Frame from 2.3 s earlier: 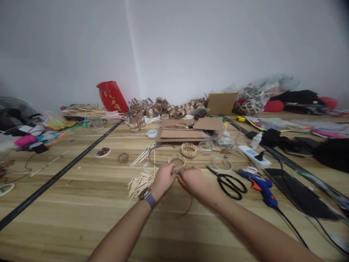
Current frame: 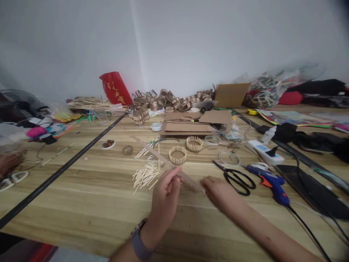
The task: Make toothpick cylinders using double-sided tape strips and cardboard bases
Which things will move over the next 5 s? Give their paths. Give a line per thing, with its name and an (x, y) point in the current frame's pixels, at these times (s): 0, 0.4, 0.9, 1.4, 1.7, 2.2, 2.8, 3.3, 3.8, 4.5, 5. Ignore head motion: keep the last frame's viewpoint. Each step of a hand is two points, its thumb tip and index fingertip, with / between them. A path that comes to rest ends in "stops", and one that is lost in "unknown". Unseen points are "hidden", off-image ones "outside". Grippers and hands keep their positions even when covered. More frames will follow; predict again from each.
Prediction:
brown cardboard strip: (173, 168) (185, 179) (205, 200) (193, 196) (192, 184) stops
roll of white double-sided tape: (229, 158) (229, 158) (229, 158) (229, 158) (229, 158) (229, 158) (229, 158) (227, 155) (204, 159) (198, 173) (197, 171)
thin curved cardboard scrap: hidden hidden (195, 191) (193, 189) (192, 182) hidden hidden hidden hidden hidden hidden
left hand: (178, 178)/(181, 168) (195, 201)/(192, 181) (199, 218)/(199, 202) (211, 226)/(205, 206) (210, 222)/(206, 206) (210, 216)/(203, 195) (211, 217)/(208, 200) (213, 220)/(208, 202) (199, 193)/(202, 190) (186, 174)/(190, 179) (185, 169)/(190, 174)
right hand: (204, 187)/(203, 188) (202, 184)/(205, 194) (211, 193)/(214, 200) (202, 186)/(199, 189) (206, 181)/(203, 182) (249, 145)/(245, 143) (221, 151)/(221, 151) (224, 161)/(229, 162) (212, 158)/(211, 160) (212, 160)/(212, 171) (210, 169)/(206, 177)

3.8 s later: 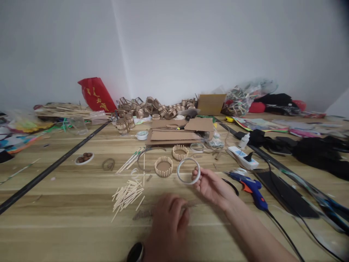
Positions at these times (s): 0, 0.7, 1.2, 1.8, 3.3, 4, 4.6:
roll of white double-sided tape: (189, 172) (184, 187) (182, 187) (177, 186) (183, 182) (184, 183) (185, 188)
left hand: (185, 209)/(189, 204) (171, 189)/(176, 193) (171, 183)/(176, 187) (170, 183)/(173, 186) (171, 186)/(175, 186) (171, 185)/(173, 192) (169, 183)/(172, 193)
right hand: (197, 169)/(197, 171) (197, 171)/(198, 182) (195, 182)/(192, 190) (190, 187)/(187, 174) (196, 175)/(191, 177) (196, 176)/(193, 179) (197, 180)/(190, 185)

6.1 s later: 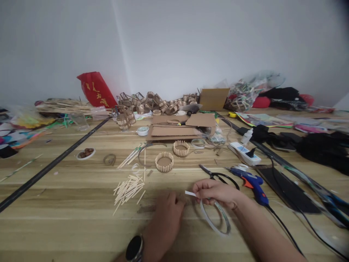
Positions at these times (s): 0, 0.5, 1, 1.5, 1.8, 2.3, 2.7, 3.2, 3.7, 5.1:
brown cardboard strip: (184, 202) (179, 205) (184, 212) (187, 217) (186, 217) (197, 213) (204, 216) (189, 216) (203, 216) (191, 215)
roll of white double-sided tape: (215, 216) (215, 215) (233, 200) (234, 196) (236, 193) (236, 201) (212, 233) (211, 235) (206, 235) (210, 230)
left hand: (179, 208)/(185, 209) (167, 228)/(172, 212) (166, 244)/(169, 222) (168, 251)/(171, 229) (168, 253)/(171, 230) (191, 255)/(185, 225) (201, 255)/(193, 219) (169, 247)/(166, 222) (173, 249)/(175, 230) (156, 216)/(158, 216)
right hand: (196, 197)/(197, 197) (197, 200)/(195, 200) (211, 178)/(213, 181) (216, 172)/(219, 175) (216, 171)/(221, 173) (213, 177)/(216, 179) (189, 213)/(189, 214) (187, 215)/(188, 215) (184, 215)/(186, 217) (188, 209)/(188, 212)

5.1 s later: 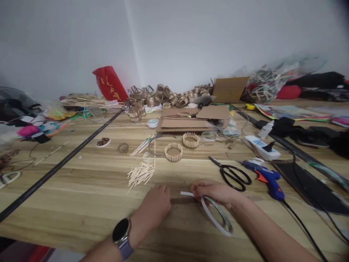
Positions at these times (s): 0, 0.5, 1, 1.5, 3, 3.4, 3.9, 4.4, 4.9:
brown cardboard strip: (198, 201) (209, 203) (214, 203) (208, 204) stops
roll of white double-sided tape: (217, 215) (217, 215) (217, 216) (208, 218) (205, 215) stops
left hand: (165, 199)/(167, 199) (172, 209)/(180, 209) (174, 222)/(180, 212) (172, 224)/(180, 213) (166, 223)/(175, 218) (166, 223)/(174, 218) (167, 223)/(176, 216) (168, 223)/(177, 217) (170, 224)/(179, 214)
right hand: (195, 195)/(195, 198) (196, 196)/(195, 197) (196, 195)/(194, 197) (188, 201)/(193, 201) (186, 199)/(191, 205) (187, 199)/(191, 206) (187, 198)/(190, 209) stops

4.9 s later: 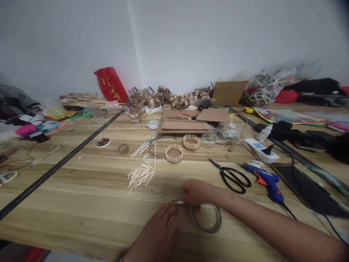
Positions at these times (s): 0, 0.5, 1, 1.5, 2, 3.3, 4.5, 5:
left hand: (170, 226)/(179, 216) (171, 221)/(181, 214) (175, 211)/(183, 210) (157, 203)/(168, 199) (177, 208)/(184, 202) (181, 204)/(185, 193) (166, 208)/(173, 207) (165, 207)/(173, 207)
right hand: (188, 201)/(192, 211) (191, 202)/(192, 211) (190, 199)/(193, 207) (192, 201)/(194, 210) (191, 201)/(193, 210) (191, 200)/(193, 207) (182, 202)/(186, 206) (182, 202)/(186, 203)

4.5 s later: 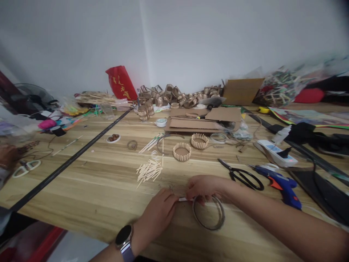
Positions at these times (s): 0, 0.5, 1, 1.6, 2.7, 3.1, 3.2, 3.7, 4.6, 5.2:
brown cardboard strip: (213, 204) (212, 203) (212, 203) (213, 203) (209, 199) (208, 199) (208, 199) (208, 200) (197, 206) (202, 204)
roll of white double-sided tape: (208, 212) (209, 211) (209, 210) (211, 209) (242, 213) (243, 215) (244, 215) (244, 217) (225, 225) (258, 225)
left hand: (174, 204)/(180, 204) (172, 203)/(180, 204) (171, 203)/(181, 203) (175, 208)/(179, 204) (175, 210)/(179, 206) (173, 209)/(178, 206) (173, 209)/(178, 206) (174, 207)/(179, 205) (199, 256)/(193, 212) (200, 254)/(192, 212)
right hand: (189, 199)/(193, 203) (189, 199)/(194, 201) (190, 199)/(193, 201) (192, 199)/(196, 201) (215, 201)/(221, 205) (216, 200)/(223, 206) (216, 200)/(222, 206) (218, 201)/(220, 206) (203, 205)/(206, 214) (229, 208)/(232, 215)

